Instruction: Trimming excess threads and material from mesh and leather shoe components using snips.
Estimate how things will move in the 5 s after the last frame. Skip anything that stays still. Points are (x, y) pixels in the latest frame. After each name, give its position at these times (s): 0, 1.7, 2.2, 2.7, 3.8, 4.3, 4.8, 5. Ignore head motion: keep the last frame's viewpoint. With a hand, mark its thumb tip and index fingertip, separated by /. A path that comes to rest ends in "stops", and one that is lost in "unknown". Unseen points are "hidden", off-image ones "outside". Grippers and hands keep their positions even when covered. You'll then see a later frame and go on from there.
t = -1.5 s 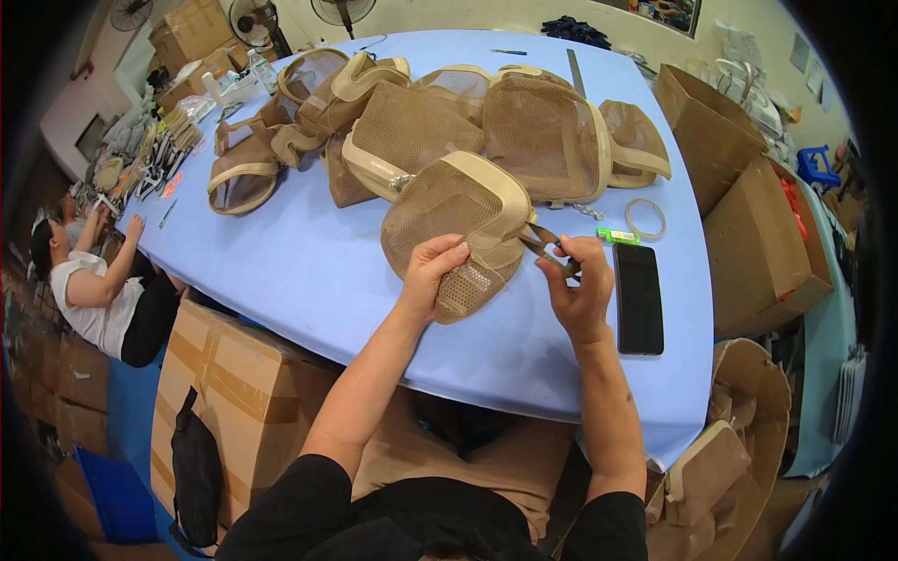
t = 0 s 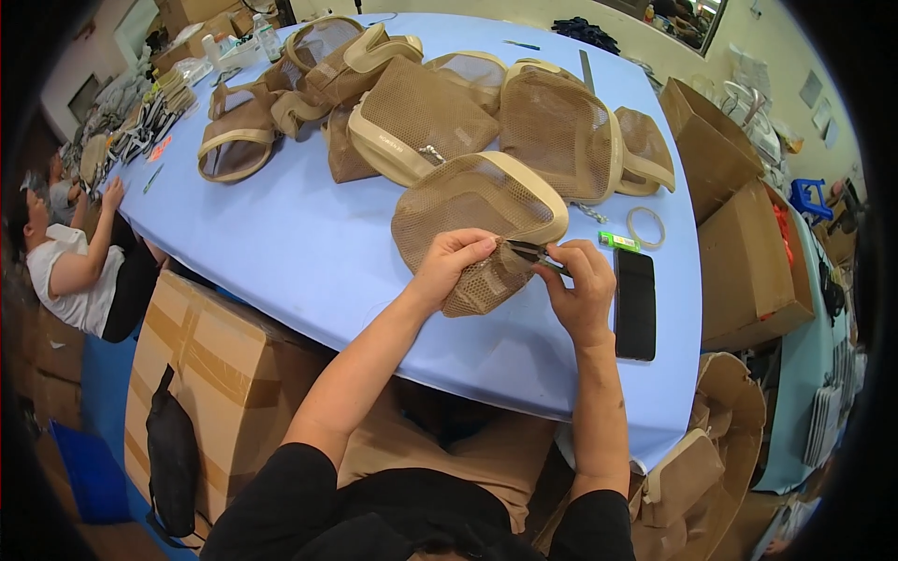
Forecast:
black thread snips: (539, 255) (526, 257) (525, 258) (530, 256) (517, 274) (546, 274) (638, 258) (572, 262)
left hand: (490, 241)/(505, 243) (477, 234)/(492, 234) (478, 235)/(493, 236) (476, 231)/(490, 233) (482, 237)/(495, 240) (476, 233)/(490, 236) (476, 231)/(490, 236) (467, 227)/(484, 230)
right hand: (538, 265)/(555, 252) (535, 270)/(547, 255) (532, 270)/(543, 256) (534, 268)/(548, 258) (511, 267)/(525, 265) (523, 263)/(541, 262) (597, 257)/(602, 254) (553, 273)/(579, 244)

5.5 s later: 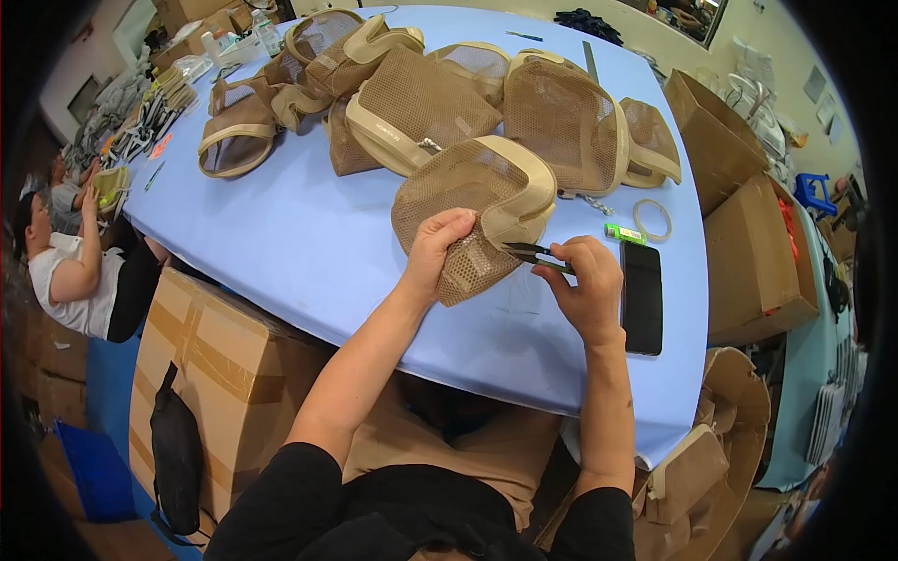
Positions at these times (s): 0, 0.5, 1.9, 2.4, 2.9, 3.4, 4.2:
tan mesh pouch with leather trim: (474, 209) (475, 211) (314, 230) (456, 298) (446, 311) (436, 288) (500, 228)
black thread snips: (539, 255) (532, 257) (471, 363) (604, 377) (528, 380) (499, 330) (581, 314)
left hand: (466, 214)/(484, 219) (471, 217)/(488, 219) (255, 257)/(271, 243) (440, 364)/(444, 344) (473, 382)/(476, 351) (405, 383)/(399, 365) (488, 246)/(511, 242)
right hand: (538, 268)/(561, 251) (531, 269)/(552, 256) (465, 364)/(439, 352) (583, 381)/(575, 346) (513, 369)/(516, 342) (506, 329)/(498, 303) (559, 319)/(583, 305)

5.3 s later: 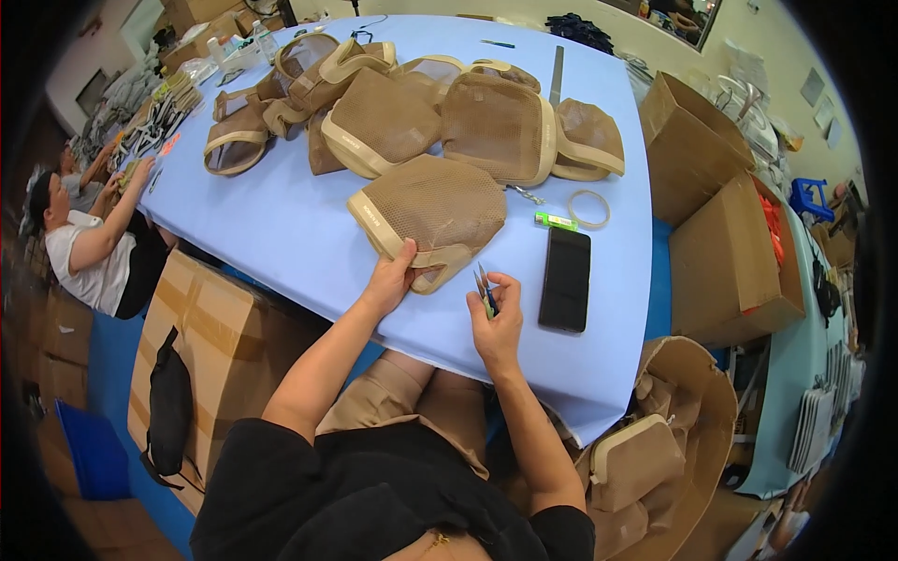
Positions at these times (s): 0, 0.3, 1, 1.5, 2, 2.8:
tan mesh pouch with leather trim: (429, 217) (430, 216) (431, 218) (432, 218) (432, 195) (437, 185)
black thread snips: (485, 292) (488, 294) (491, 295) (493, 295) (498, 273) (458, 307)
left hand: (409, 237)/(424, 228) (409, 238)/(426, 230) (414, 243)/(429, 236) (414, 236)/(435, 233) (402, 214)/(437, 204) (413, 207)/(456, 200)
right hand: (471, 294)/(492, 279) (472, 298)/(493, 280) (475, 299)/(499, 280) (472, 297)/(488, 294) (469, 262)/(485, 257) (437, 296)/(446, 295)

